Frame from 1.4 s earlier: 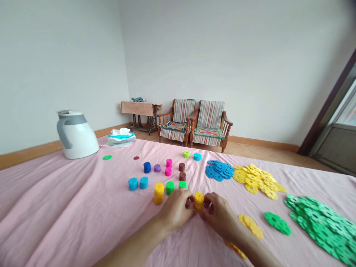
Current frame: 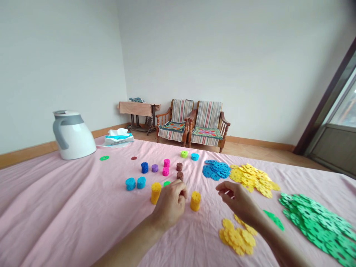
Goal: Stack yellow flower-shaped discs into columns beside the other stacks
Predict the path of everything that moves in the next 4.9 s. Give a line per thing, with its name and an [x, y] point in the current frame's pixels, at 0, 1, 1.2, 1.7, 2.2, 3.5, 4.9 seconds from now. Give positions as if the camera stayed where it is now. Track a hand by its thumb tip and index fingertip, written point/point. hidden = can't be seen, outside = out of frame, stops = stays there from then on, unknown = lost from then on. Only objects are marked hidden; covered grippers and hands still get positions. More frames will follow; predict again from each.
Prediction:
yellow flower-shaped disc: hidden [234, 207] [220, 204] [214, 211] [205, 218] [177, 211] [184, 221]
left hand: [178, 200]/[185, 201] [194, 246]/[196, 253] [194, 245]/[196, 253] [196, 226]/[205, 230] [207, 226]/[209, 222] [177, 216]/[184, 198] [182, 230]/[188, 226]
right hand: [224, 196]/[217, 193] [235, 210]/[236, 210] [222, 204]/[224, 207] [217, 211]/[217, 213] [207, 222]/[212, 220] [237, 232]/[231, 224] [236, 214]/[233, 212]

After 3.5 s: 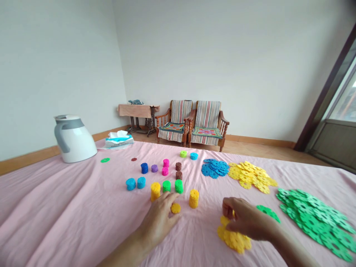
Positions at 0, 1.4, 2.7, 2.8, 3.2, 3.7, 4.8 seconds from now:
yellow flower-shaped disc: [176, 208] [183, 218] [190, 220] stops
yellow flower-shaped disc: hidden [221, 235] [221, 235] [221, 235] [222, 234] [202, 219] [191, 217]
left hand: [176, 214]/[183, 196] [181, 227]/[186, 222] [187, 231]/[193, 217] [188, 231]/[194, 217] [189, 230]/[194, 219] [190, 229]/[195, 219] [190, 227]/[194, 219]
right hand: [234, 227]/[228, 220] [234, 209]/[230, 208] [207, 207]/[207, 213] [216, 209]/[215, 213] [231, 241]/[222, 230] [206, 217]/[207, 217] [253, 236]/[245, 229]

